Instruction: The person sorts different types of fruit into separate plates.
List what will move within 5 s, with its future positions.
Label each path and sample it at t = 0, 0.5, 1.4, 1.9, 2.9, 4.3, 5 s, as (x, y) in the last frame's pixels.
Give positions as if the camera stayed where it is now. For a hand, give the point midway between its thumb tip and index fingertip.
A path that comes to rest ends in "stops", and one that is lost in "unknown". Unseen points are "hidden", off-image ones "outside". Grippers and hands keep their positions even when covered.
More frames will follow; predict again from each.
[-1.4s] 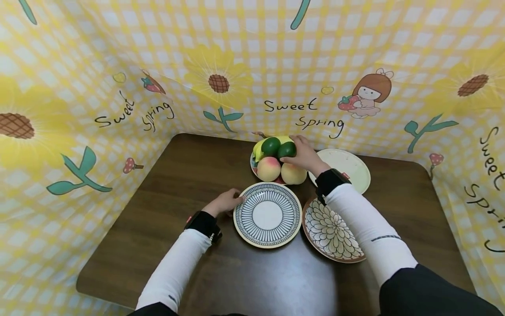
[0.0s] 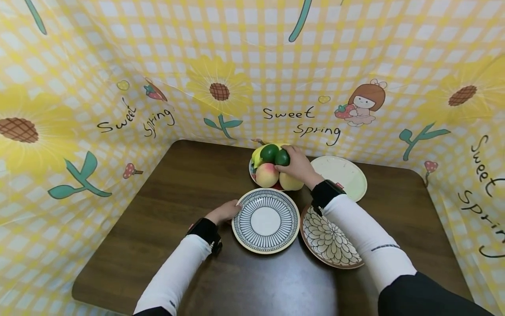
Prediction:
green avocado: (282, 158) (279, 173) (266, 214) (263, 223) (267, 221) stops
right hand: (271, 156) (266, 171) (253, 214) (250, 223) (251, 216) (248, 154) (255, 152)

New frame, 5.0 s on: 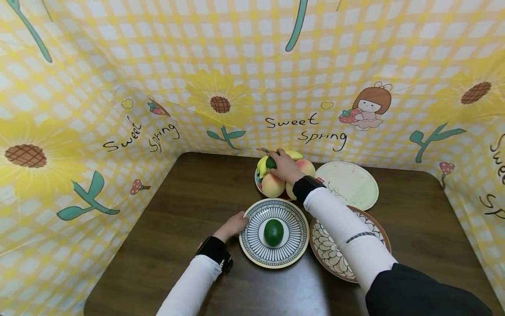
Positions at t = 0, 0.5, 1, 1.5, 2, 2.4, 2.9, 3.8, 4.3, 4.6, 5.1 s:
green avocado: (271, 162) (273, 167) (287, 196) (292, 223) (291, 234) (289, 239) (286, 243) stops
right hand: (260, 161) (260, 166) (273, 197) (279, 225) (278, 238) (277, 243) (273, 247) (273, 164) (272, 168) stops

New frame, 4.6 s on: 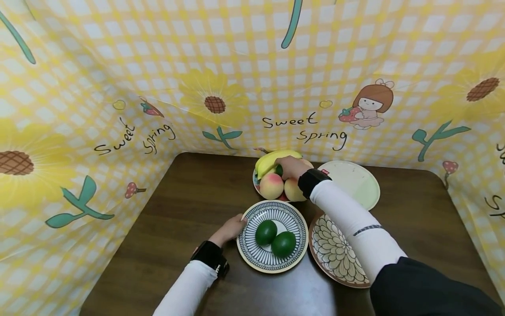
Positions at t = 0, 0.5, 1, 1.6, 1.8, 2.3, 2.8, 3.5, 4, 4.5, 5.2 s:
green avocado: (279, 169) (279, 170) (278, 167) (285, 158) (284, 157) (281, 192) (281, 218) (277, 222) (277, 220) (277, 217) (280, 216)
right hand: (271, 171) (271, 173) (268, 168) (272, 157) (271, 157) (267, 193) (269, 218) (267, 222) (265, 219) (267, 216) (314, 222)

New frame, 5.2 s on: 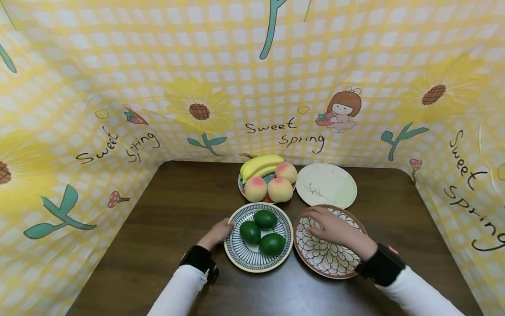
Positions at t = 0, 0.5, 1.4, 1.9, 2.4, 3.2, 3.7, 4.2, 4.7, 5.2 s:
pink and yellow peach: (256, 189) (256, 189) (256, 189) (260, 187) (260, 187) (257, 184) (271, 179) (323, 195) (351, 226) (351, 234)
left hand: (226, 221) (227, 222) (236, 183) (259, 183) (260, 186) (257, 182) (271, 176) (322, 193) (350, 225) (352, 233)
right hand: (297, 219) (361, 242) (354, 245) stops

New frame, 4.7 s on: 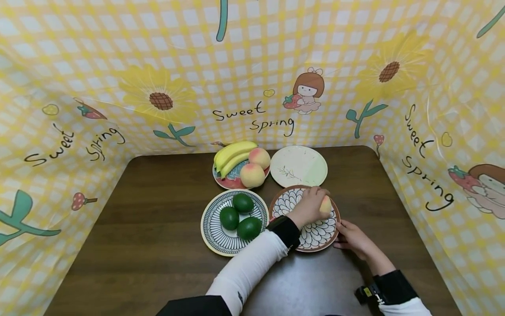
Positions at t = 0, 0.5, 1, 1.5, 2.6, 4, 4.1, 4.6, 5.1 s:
pink and yellow peach: (252, 176) (252, 176) (252, 176) (252, 176) (261, 175) (296, 204) stops
left hand: (320, 204) (322, 211) (312, 193) (248, 162) (259, 171) (290, 202) (290, 203) (292, 203) (264, 150)

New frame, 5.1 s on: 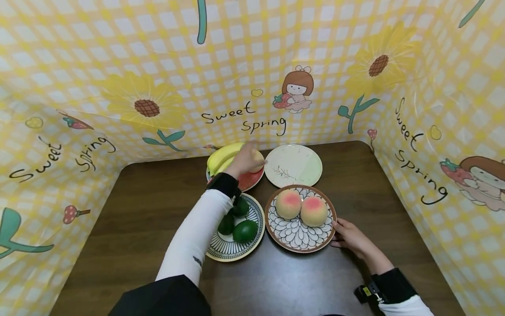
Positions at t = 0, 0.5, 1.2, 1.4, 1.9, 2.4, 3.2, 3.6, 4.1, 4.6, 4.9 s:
pink and yellow peach: (255, 161) (255, 162) (255, 165) (255, 165) (269, 156) (297, 179) (304, 239) (303, 238) (301, 236) stops
left hand: (255, 152) (247, 154) (252, 157) (252, 157) (264, 150) (294, 178) (302, 240) (302, 239) (301, 234) (300, 236) (291, 217)
right hand: (324, 219) (322, 221) (323, 222) (323, 222) (324, 220) (324, 220) (324, 220) (324, 220) (324, 220) (327, 215) (326, 190)

